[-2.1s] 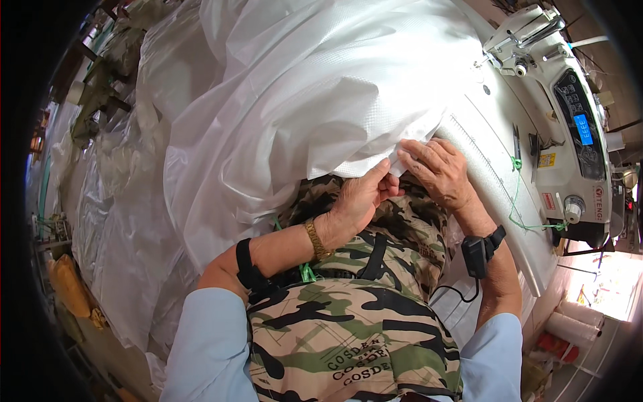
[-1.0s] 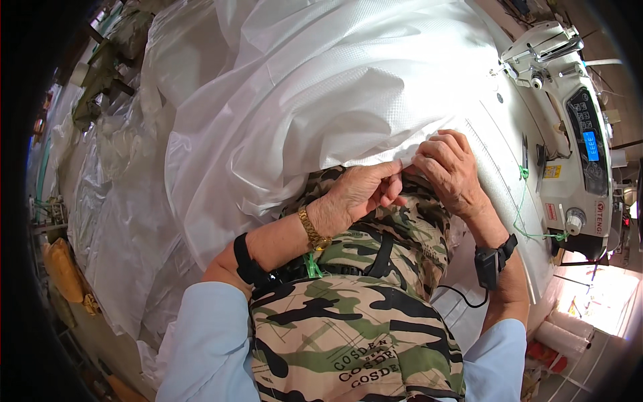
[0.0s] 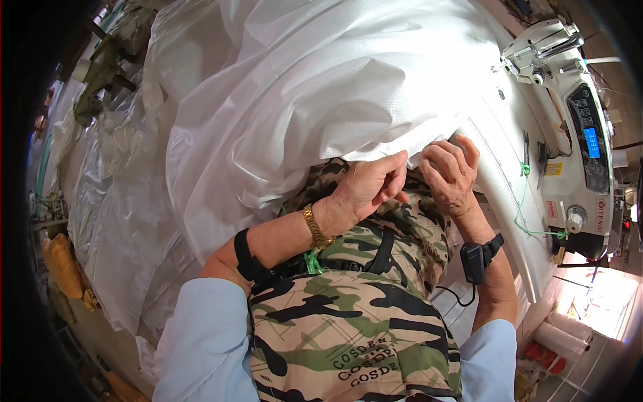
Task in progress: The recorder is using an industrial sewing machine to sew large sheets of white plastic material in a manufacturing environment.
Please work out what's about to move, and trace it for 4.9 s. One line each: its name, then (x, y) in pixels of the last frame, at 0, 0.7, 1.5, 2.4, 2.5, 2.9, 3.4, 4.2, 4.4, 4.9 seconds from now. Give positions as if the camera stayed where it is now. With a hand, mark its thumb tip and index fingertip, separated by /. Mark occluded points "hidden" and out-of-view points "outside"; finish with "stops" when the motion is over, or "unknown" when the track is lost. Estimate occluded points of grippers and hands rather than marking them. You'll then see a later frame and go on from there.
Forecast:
large white woven plastic sheet: (327, 92) (327, 100) (357, 80) (380, 40) (379, 36) (388, 27) (412, 30) (415, 30) (415, 28) (409, 16)
left hand: (403, 148)/(397, 178) (405, 157)/(404, 179) (437, 230)/(447, 181) (403, 175)/(408, 166) (404, 175)/(403, 170) (408, 151)/(406, 153) (395, 151)/(400, 153) (407, 158)/(400, 163) (407, 151)/(400, 155) (439, 114)/(432, 117)
right hand: (422, 166)/(420, 163) (424, 162)/(424, 158) (419, 168)/(421, 156) (440, 130)/(440, 128) (436, 129)/(440, 129) (430, 136)/(445, 124) (446, 116)/(462, 105) (452, 110)/(468, 102) (453, 108)/(471, 94) (462, 94)/(478, 82)

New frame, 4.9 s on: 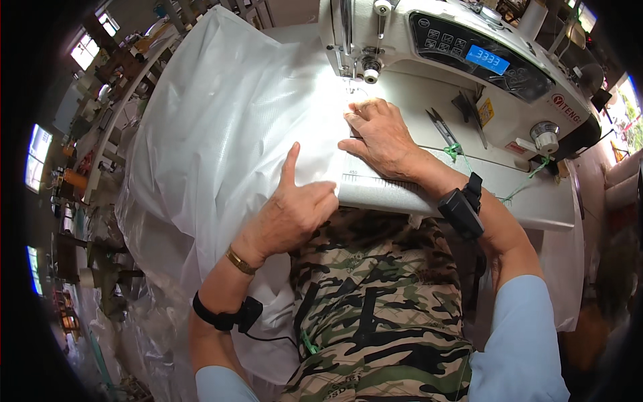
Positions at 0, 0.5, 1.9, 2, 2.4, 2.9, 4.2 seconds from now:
large white woven plastic sheet: (239, 141) (228, 135) (246, 134) (245, 129) (241, 122) (223, 127) (222, 137)
left hand: (324, 200)/(321, 207) (335, 151)/(336, 156) (335, 168)/(341, 163) (334, 166)/(341, 161) (332, 157)/(340, 154) (333, 139)/(337, 138) (337, 126)/(341, 125)
right hand: (341, 146)/(350, 114) (352, 134)/(348, 117) (353, 133)/(342, 133) (353, 133)/(343, 133) (354, 134)/(341, 131) (355, 129)/(345, 119) (366, 86)/(369, 87)

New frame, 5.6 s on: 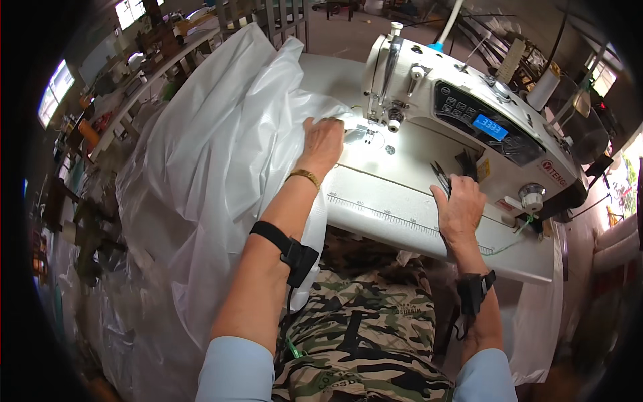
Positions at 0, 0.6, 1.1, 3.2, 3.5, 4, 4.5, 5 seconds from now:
large white woven plastic sheet: (229, 149) (225, 147) (227, 149) (271, 206) (476, 237) (540, 370) (495, 340) hidden
black thread snips with green string: (441, 178) (374, 152) (372, 156) (404, 181) stops
left hand: (339, 128)/(340, 131) (327, 144)/(328, 140) (330, 145)/(330, 142) (288, 336)/(300, 320) (338, 385)/(365, 381) (390, 314)/(407, 287) (321, 307)/(330, 296) (222, 272)/(220, 271)
right hand: (437, 191)/(452, 180) (379, 163)/(386, 165) (371, 165)/(378, 161) (323, 340)/(328, 324) (516, 381)/(519, 374) outside (537, 353)/(541, 359) (343, 225)/(323, 216)

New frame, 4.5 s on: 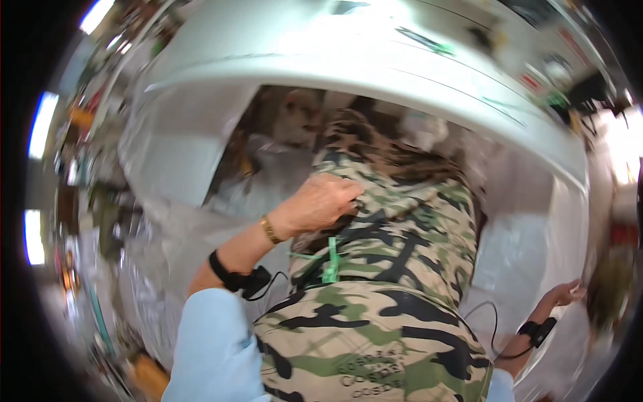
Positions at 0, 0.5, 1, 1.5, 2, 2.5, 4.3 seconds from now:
left hand: (352, 208)/(363, 192) (235, 191)/(234, 191) (220, 163)/(214, 159) (211, 159)/(209, 160) (204, 158)/(202, 159) (309, 177)/(307, 174) (216, 245)/(201, 229)
right hand: (578, 286)/(579, 295) (371, 86)/(343, 74) (361, 69)/(339, 55) (361, 68)/(339, 54) (359, 76)/(332, 52) (362, 90)/(318, 45) (339, 85)/(310, 43)

